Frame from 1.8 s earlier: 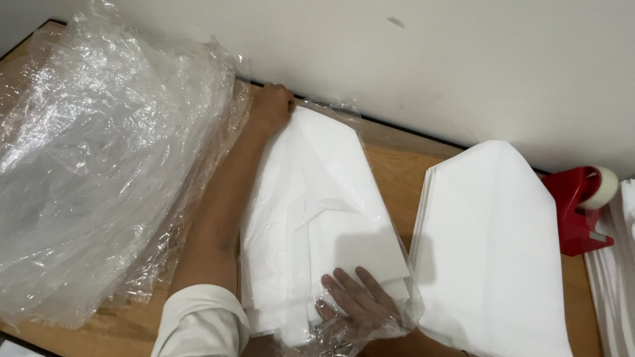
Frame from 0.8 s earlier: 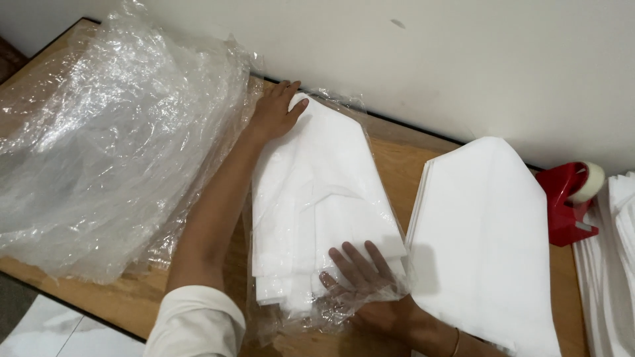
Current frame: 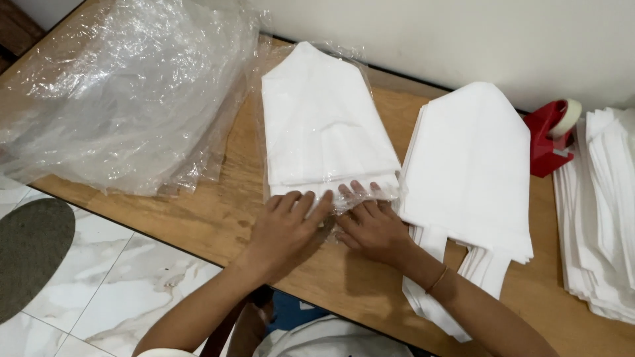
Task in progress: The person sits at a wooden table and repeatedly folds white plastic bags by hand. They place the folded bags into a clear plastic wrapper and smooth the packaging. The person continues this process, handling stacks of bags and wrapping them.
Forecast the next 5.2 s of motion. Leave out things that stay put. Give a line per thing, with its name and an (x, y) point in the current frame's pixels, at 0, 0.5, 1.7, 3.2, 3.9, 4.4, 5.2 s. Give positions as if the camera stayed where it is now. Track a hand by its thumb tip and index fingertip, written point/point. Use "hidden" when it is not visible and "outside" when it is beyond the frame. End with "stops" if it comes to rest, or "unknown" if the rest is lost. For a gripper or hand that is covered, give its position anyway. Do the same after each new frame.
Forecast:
bunch of white bags: (325, 121) (325, 121) (325, 121) (315, 112) stops
left hand: (323, 226)/(333, 193) (312, 229)/(317, 225) (310, 231)/(313, 222) (293, 214)/(293, 209) (301, 212)/(300, 205) (309, 197)/(317, 184) (456, 209)/(443, 185)
right hand: (327, 232)/(334, 212) (328, 223)/(342, 226) (324, 218)/(330, 215) (299, 182)/(300, 152) (311, 213)/(326, 210) (322, 221)/(329, 218) (521, 221)/(536, 214)

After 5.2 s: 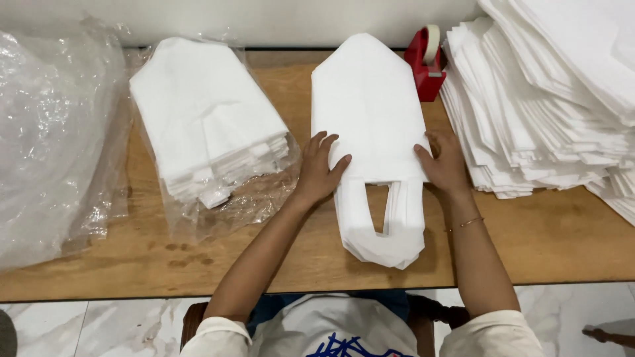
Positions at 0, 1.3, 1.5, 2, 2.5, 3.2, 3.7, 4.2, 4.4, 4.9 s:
bunch of white bags: (367, 117) (368, 110) (368, 107) (368, 106) (372, 109) (368, 100) (390, 78) (382, 119) (371, 115) (370, 113)
left hand: (349, 154)/(335, 136) (343, 163)/(328, 142) (339, 168)/(330, 145) (331, 168)/(337, 152) (353, 171)/(336, 153) (354, 156)/(341, 138) (378, 198)/(380, 174) (382, 205)/(386, 167) (373, 189)/(371, 160) (371, 184)/(366, 159)
right hand: (413, 144)/(425, 134) (412, 165)/(433, 126) (413, 170)/(430, 136) (406, 162)/(418, 147) (414, 157)/(431, 146) (414, 154)/(411, 146) (434, 146)/(448, 141) (392, 165)/(399, 147) (424, 148)/(420, 151) (422, 155)/(469, 128)

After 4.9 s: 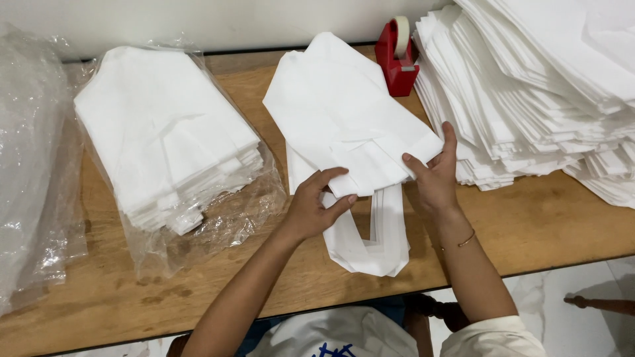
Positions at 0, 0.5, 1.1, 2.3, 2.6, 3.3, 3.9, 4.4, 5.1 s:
clear plastic wrapper: (173, 151) (173, 151) (173, 151) (173, 151) (160, 156) (156, 149) (158, 156) (161, 154) (153, 158)
bunch of white bags: (345, 121) (341, 112) (322, 116) (326, 133) (305, 208) (267, 265) (273, 246) (215, 231) (181, 195)
left hand: (354, 198)/(346, 171) (359, 201)/(333, 151) (371, 231)/(366, 177) (183, 225)/(191, 206) (124, 179)/(142, 158) (108, 184)/(140, 150) (113, 214)/(160, 163) (150, 217)/(175, 189) (175, 214)/(170, 191)
right hand: (403, 159)/(449, 127) (378, 177)/(389, 148) (360, 199)/(374, 172) (408, 211)/(429, 201) (417, 283)/(438, 277) (390, 332)/(382, 345) (366, 348)/outside (285, 331)/(273, 342) (227, 265)/(212, 265)

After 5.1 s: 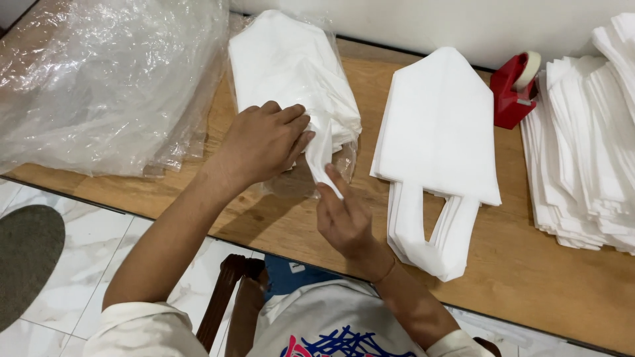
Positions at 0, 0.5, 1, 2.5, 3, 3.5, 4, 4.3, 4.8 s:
bunch of white bags: (317, 124) (318, 161) (327, 170) (293, 88) (291, 82) (294, 81) (293, 77) stops
left hand: (307, 138)/(304, 121) (276, 165)/(289, 143) (315, 171)/(318, 137) (310, 174)/(321, 143) (312, 180)/(325, 148) (313, 183)/(325, 151) (311, 187)/(320, 155) stops
right hand: (325, 194)/(318, 187) (346, 200)/(365, 186) (384, 204)/(399, 196) (305, 157)/(295, 127) (294, 130)/(292, 109) (295, 135)/(295, 113) (295, 176)/(288, 139) (299, 175)/(288, 141) (307, 165)/(306, 160)

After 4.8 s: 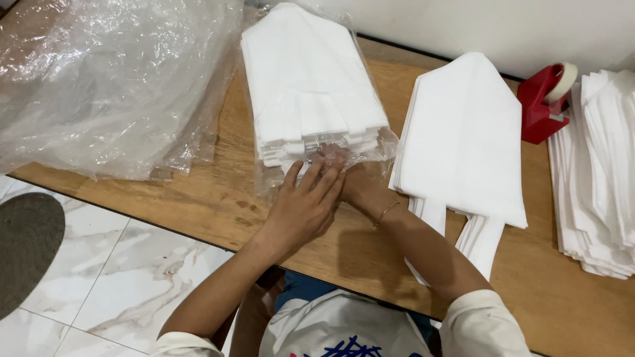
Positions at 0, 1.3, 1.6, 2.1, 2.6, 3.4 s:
bunch of white bags: (462, 137) (462, 137) (462, 137) (472, 139) (476, 136) (480, 132)
left hand: (330, 201)/(345, 172) (343, 206)/(353, 171) (396, 231)/(410, 206) (444, 169)/(418, 141) (439, 175)/(420, 141) (423, 182)/(424, 151)
right hand: (327, 177)/(325, 171) (312, 193)/(312, 188) (422, 198)/(420, 186) (522, 181)/(527, 184) (525, 184)/(536, 179) (546, 210)/(558, 179)

